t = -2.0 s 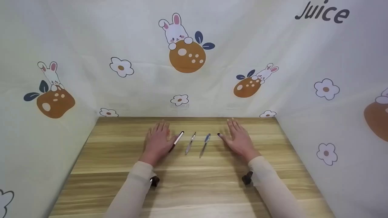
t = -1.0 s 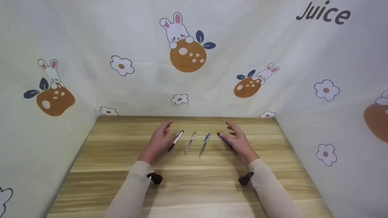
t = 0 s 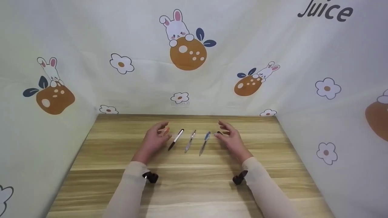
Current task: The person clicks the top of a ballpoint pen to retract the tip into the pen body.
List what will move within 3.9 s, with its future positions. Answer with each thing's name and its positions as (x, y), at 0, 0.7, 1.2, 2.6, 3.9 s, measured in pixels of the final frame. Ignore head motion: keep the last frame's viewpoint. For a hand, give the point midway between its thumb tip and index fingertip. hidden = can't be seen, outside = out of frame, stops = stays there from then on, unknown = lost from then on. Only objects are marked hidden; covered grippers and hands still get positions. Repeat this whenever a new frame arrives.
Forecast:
left hand: (168, 130) (159, 134) (155, 138) (153, 141) (157, 142)
right hand: (215, 129) (201, 128) (190, 127) (169, 129) (167, 128)

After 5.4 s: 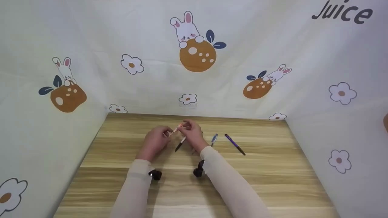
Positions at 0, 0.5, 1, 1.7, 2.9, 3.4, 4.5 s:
orange translucent pen: (173, 133) (174, 133) (176, 133) (184, 133) (207, 141) (211, 144) (212, 143)
left hand: (169, 138) (171, 137) (173, 137) (181, 139) (205, 148) (210, 150) (210, 149)
right hand: (178, 126) (179, 125) (179, 124) (184, 124) (203, 129) (208, 131) (210, 130)

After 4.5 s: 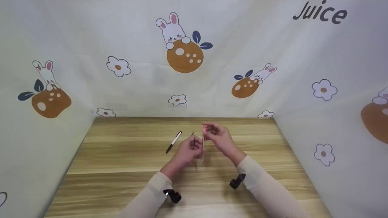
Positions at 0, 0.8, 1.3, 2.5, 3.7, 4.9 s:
orange translucent pen: (203, 143) (194, 142) (179, 140) (165, 140) (146, 139) (127, 134)
left hand: (200, 149) (191, 148) (177, 147) (163, 145) (143, 143) (125, 136)
right hand: (200, 130) (191, 130) (177, 129) (163, 128) (154, 133) (151, 135)

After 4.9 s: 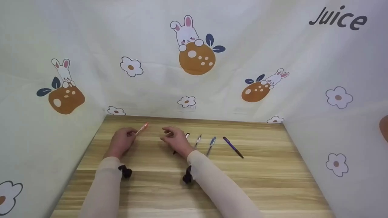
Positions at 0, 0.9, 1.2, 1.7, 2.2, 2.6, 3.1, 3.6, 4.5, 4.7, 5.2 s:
white and black pen: (185, 137) (185, 137) (185, 137) (185, 137) (185, 137) (185, 137) (185, 137) (185, 146) (183, 146) (182, 146) (182, 143)
left hand: (134, 135) (131, 135) (131, 136) (133, 134) (151, 135) (168, 141) (178, 146) (178, 147) (179, 148) (178, 148) (181, 144)
right hand: (160, 135) (161, 135) (161, 135) (164, 136) (175, 137) (187, 139) (194, 144) (194, 145) (196, 146) (196, 146) (197, 142)

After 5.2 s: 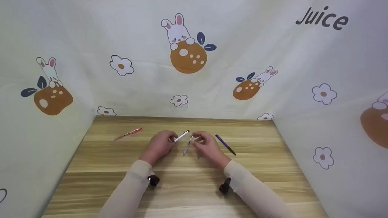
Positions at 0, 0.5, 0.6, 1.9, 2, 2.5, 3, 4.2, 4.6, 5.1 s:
white and black pen: (178, 139) (184, 138) (186, 138) (194, 140) (194, 140) (196, 141) (202, 142) (207, 143) stops
left hand: (174, 143) (179, 142) (180, 142) (186, 144) (187, 144) (190, 146) (193, 148) (198, 152) stops
right hand: (190, 140) (194, 135) (194, 135) (195, 133) stops

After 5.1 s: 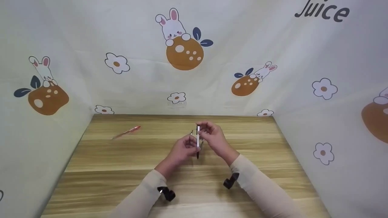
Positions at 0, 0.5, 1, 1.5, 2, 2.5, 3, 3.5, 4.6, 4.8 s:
white and black pen: (198, 141) (197, 141) (188, 139) (180, 138) (173, 138) (168, 138) (163, 138) (155, 137) (144, 135) (139, 135)
left hand: (196, 149) (195, 148) (187, 147) (178, 146) (171, 145) (166, 145) (161, 144) (152, 142) (141, 139) (137, 139)
right hand: (195, 129) (194, 129) (187, 128) (178, 127) (170, 127) (165, 127) (162, 127) (158, 127) (153, 128) (155, 129)

